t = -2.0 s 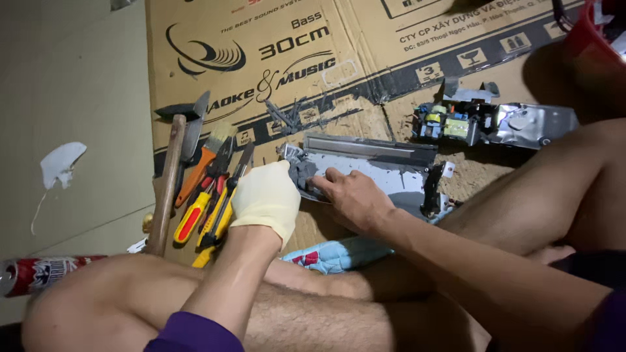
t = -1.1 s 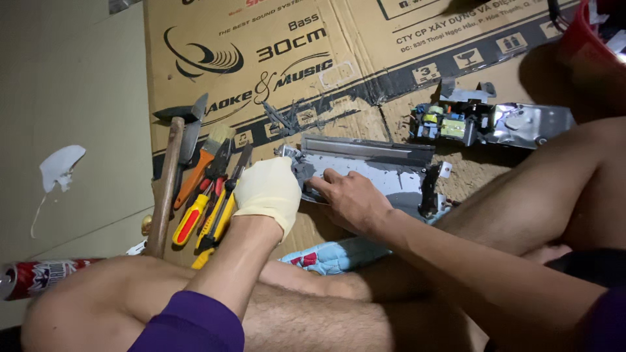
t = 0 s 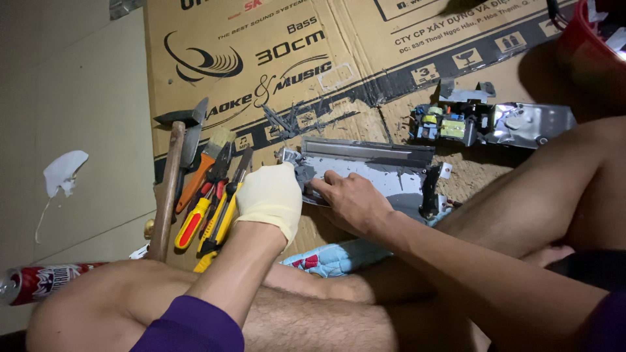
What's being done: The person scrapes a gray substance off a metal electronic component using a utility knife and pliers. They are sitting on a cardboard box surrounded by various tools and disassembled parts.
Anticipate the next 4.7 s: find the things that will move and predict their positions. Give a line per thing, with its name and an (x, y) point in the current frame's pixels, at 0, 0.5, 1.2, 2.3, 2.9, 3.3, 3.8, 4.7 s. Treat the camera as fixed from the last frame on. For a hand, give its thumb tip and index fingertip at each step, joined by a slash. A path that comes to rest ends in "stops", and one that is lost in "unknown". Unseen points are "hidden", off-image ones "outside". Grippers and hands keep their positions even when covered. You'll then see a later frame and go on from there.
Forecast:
left hand: (277, 175)/(284, 158) (283, 164)/(290, 147) (281, 172)/(288, 155) (272, 186)/(279, 167) (284, 192)/(284, 168) (289, 197)/(284, 169) (300, 194)/(285, 168) (280, 188)/(281, 189)
right hand: (326, 205)/(319, 190) (325, 207)/(319, 191) (327, 204)/(320, 190) (329, 204)/(318, 190) (325, 207)/(319, 191) (326, 206)/(321, 191) (325, 205)/(318, 191) (305, 190)/(322, 169)

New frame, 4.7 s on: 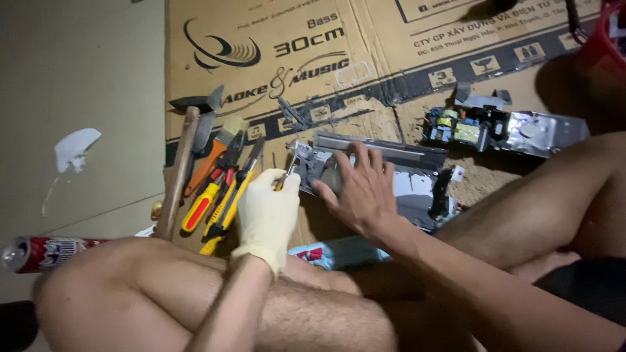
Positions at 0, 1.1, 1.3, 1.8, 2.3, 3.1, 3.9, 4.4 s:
small amber-handled screwdriver: (288, 172) (271, 165) (272, 165) hidden hidden (275, 164) hidden hidden
left hand: (294, 177)/(294, 178) (268, 168)/(280, 168) (269, 167)/(278, 163) (274, 161)/(286, 169) (280, 164)/(288, 168) (262, 174)/(270, 178) (276, 167)/(282, 173) (280, 174)/(286, 180)
right hand: (317, 181)/(335, 162) (317, 189)/(322, 168) stops

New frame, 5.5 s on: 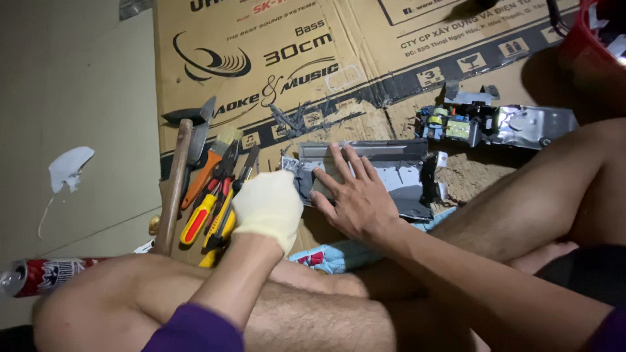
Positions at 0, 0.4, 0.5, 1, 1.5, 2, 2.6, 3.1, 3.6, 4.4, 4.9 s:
small amber-handled screwdriver: hidden (280, 190) hidden hidden hidden hidden hidden (262, 213) (274, 251) stops
left hand: (284, 196)/(290, 201) (279, 213)/(285, 218) (283, 208)/(289, 214) (292, 191)/(294, 197) (294, 193)/(296, 197) (307, 177)/(310, 183) (275, 182)/(278, 183) (251, 211)/(258, 215) (248, 210)/(245, 204) (240, 226)/(240, 218) (248, 229)/(242, 229)
right hand: (312, 196)/(317, 171) (312, 197)/(317, 172) (313, 195)/(316, 172) (315, 192)/(316, 172) (315, 191)/(317, 171) (317, 189)/(318, 168) (316, 188)/(321, 168) (332, 194)/(342, 170) stops

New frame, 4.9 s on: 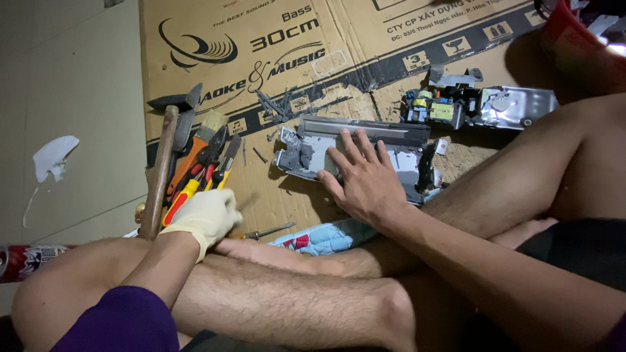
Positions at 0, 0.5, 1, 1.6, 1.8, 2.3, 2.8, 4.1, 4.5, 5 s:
gray metal casing: (358, 157) (351, 168) stops
long yellow-handled knife: (221, 183) (191, 172) (195, 138) (199, 132) (202, 141) (199, 138) (206, 125) stops
left hand: (235, 215)/(229, 215) (247, 162)/(252, 164) (258, 144)/(248, 151) (261, 148)/(246, 159) (264, 152)/(250, 168) (256, 151)/(245, 164) (253, 144)/(244, 154) (256, 145)/(250, 155) (260, 151)/(251, 157) (261, 152)/(253, 154)
right hand: (320, 174)/(330, 153) (312, 190)/(324, 184) (311, 185)/(329, 168) (317, 180)/(330, 168) stops

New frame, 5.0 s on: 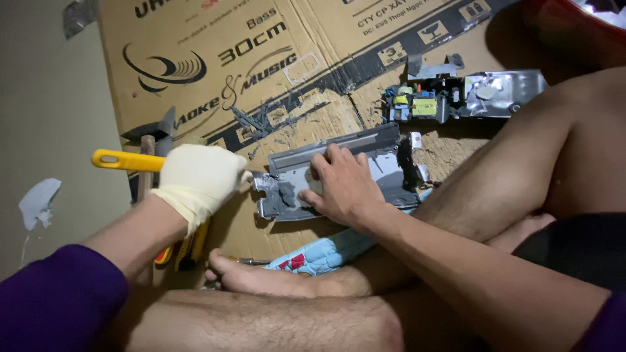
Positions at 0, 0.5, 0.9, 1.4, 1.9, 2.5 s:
long yellow-handled knife: (174, 166) (170, 162) (172, 159) (174, 163) (176, 172) (177, 186)
left hand: (239, 177)/(232, 179) (231, 175)/(223, 175) (229, 172)/(224, 181) (229, 173)/(229, 184) (230, 174)/(228, 186) (234, 184)/(229, 193)

